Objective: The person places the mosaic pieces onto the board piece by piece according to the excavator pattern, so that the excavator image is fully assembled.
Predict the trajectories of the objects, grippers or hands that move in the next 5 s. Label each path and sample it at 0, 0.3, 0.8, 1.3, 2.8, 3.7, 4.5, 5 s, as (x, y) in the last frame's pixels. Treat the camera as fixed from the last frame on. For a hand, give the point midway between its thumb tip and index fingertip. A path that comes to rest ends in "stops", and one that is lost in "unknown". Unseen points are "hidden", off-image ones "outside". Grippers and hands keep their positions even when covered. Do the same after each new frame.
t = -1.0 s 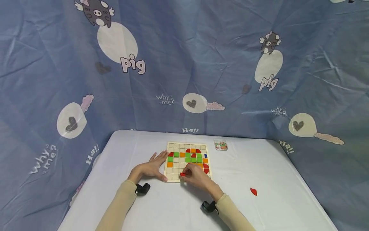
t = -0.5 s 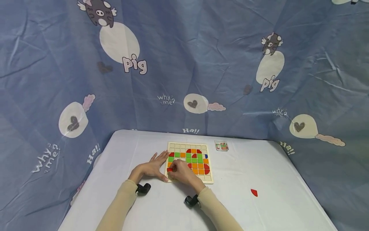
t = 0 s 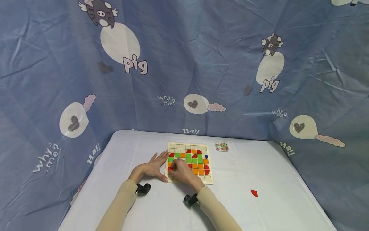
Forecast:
red quarter-circle mosaic piece: (254, 192) (254, 192) (254, 192) (254, 192) (249, 187) (242, 186) (229, 182) (191, 174)
right hand: (166, 170) (166, 171) (168, 170) (205, 178) (244, 189) (240, 187) (224, 183) (186, 176)

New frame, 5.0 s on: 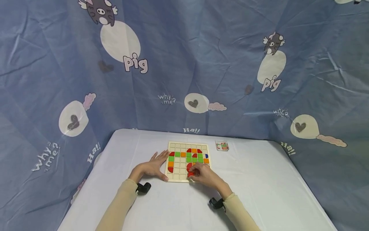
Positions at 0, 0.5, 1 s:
red quarter-circle mosaic piece: (191, 174) (177, 170) (175, 170)
right hand: (186, 175) (174, 170) (171, 170)

